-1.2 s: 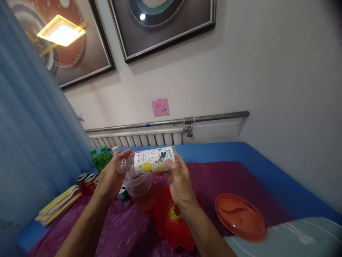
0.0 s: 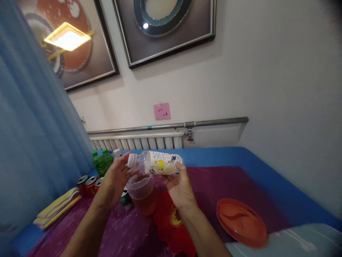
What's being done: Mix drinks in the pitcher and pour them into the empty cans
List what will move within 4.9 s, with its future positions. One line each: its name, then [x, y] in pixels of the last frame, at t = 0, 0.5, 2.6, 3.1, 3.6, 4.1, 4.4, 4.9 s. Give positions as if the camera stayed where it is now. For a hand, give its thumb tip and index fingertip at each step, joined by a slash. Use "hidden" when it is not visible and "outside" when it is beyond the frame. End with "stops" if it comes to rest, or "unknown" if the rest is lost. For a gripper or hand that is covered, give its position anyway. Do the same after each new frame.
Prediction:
clear bottle with white illustrated label: [157, 163] [138, 143] [140, 169] stops
red scalloped plate: [175, 221] [175, 221] [175, 221] [178, 212] [173, 169] [142, 147] [135, 150] [120, 165]
left hand: [120, 154]/[130, 152] [128, 138]/[124, 141] unknown
right hand: [174, 159]/[171, 160] [183, 156]/[180, 156] [203, 230]/[204, 221] [199, 211]/[202, 214] [201, 170]/[199, 166] [160, 153]/[163, 142] [155, 158]/[157, 143] [145, 168]/[140, 158]

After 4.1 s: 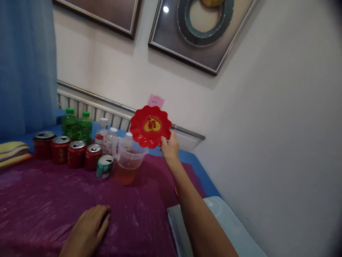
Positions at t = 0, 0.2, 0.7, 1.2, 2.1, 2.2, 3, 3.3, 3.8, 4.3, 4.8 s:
red scalloped plate: [151, 127] [146, 127] [135, 135] [133, 142] [142, 138] [156, 136] [155, 176] [154, 176] [154, 179] stops
right hand: [163, 137]/[166, 130] [161, 139]/[164, 129] [156, 144]/[153, 135] [153, 149]/[150, 139] [157, 148]/[156, 141] [163, 150]/[162, 146] [161, 183]/[160, 185] [161, 182]/[162, 187] [164, 196]/[164, 188] [160, 195]/[156, 193] [160, 196]/[156, 194]

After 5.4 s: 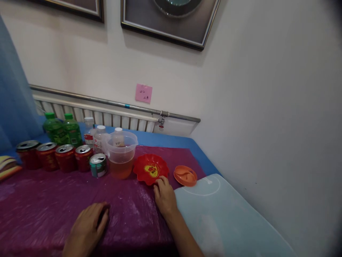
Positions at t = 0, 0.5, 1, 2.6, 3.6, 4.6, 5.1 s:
left hand: [107, 210]/[109, 207] [106, 211]/[108, 206] [107, 211]/[108, 206] [60, 132]/[88, 163] [101, 166]/[93, 159] unknown
right hand: [157, 185]/[153, 184] [157, 186]/[153, 184] [158, 187]/[153, 185] [229, 158]/[190, 169] [177, 162]/[167, 172] [168, 169]/[166, 171] [185, 183]/[184, 182]

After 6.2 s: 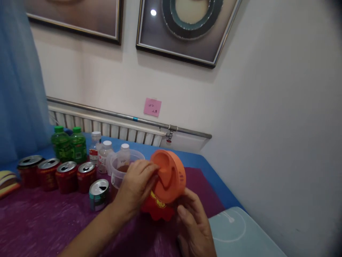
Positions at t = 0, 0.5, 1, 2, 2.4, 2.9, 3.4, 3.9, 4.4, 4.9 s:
orange pitcher lid: [168, 176] [131, 156] [129, 159] [149, 165] [172, 188] [170, 200] [163, 220] [173, 202] [174, 201] [166, 213]
left hand: [154, 172]/[158, 168] [124, 154]/[125, 157] [124, 157]/[121, 162] [148, 166]/[143, 165] [165, 177]/[159, 176] [159, 200]/[162, 191] [151, 197]/[156, 184] [159, 219]/[161, 201] [162, 220]/[161, 201] [152, 232]/[171, 207]
right hand: [179, 201]/[177, 189] [175, 207]/[173, 193] [168, 212]/[166, 198] [159, 195]/[156, 183] [176, 187]/[171, 199] [188, 190]/[181, 198] [179, 194]/[175, 194] [179, 191]/[172, 192] [175, 192]/[172, 190] [173, 201]/[164, 195]

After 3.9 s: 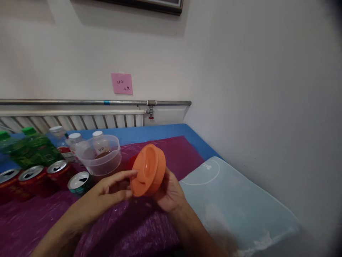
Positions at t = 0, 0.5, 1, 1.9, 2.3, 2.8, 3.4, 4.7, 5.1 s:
orange pitcher lid: [148, 171] [150, 170] [138, 182] [102, 139] [106, 144] [103, 148] [104, 148] [100, 146] [100, 146]
teal green can: [81, 186] [81, 186] [81, 186] [81, 186] [81, 186] [81, 186] [81, 186] [81, 186] [74, 192]
left hand: [135, 189]/[139, 173] [139, 188]/[139, 173] [131, 201]/[142, 175] [112, 147]/[105, 144] [105, 129]/[105, 139] [102, 143]/[112, 139] [103, 144]/[111, 140] [72, 176]/[64, 169] [79, 189]/[69, 176]
right hand: [154, 159]/[148, 162] [152, 162]/[147, 160] [142, 170]/[137, 167] [156, 173]/[152, 173] [153, 175]/[150, 176] [151, 176]/[147, 178] [143, 184]/[141, 185] unknown

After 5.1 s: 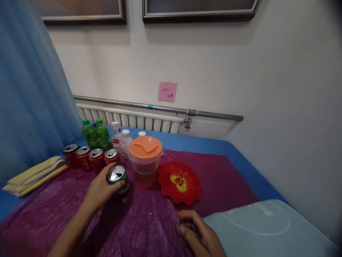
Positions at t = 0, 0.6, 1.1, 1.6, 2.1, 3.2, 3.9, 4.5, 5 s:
orange pitcher lid: [145, 147] [145, 147] [145, 147] [142, 148] [143, 148] [162, 132] [168, 142] [174, 151] [177, 152]
clear plastic pitcher: [145, 165] [145, 165] [145, 165] [143, 165] [144, 162] [157, 147] [157, 151] [158, 156] [161, 156]
teal green can: [119, 180] [163, 251] [215, 182] [194, 174] [187, 177] stops
right hand: [180, 223]/[175, 220] outside/[156, 222] [203, 191]/[209, 170] [188, 180]/[196, 165] [183, 185]/[185, 169] [184, 184]/[184, 169] [181, 186]/[185, 168] stops

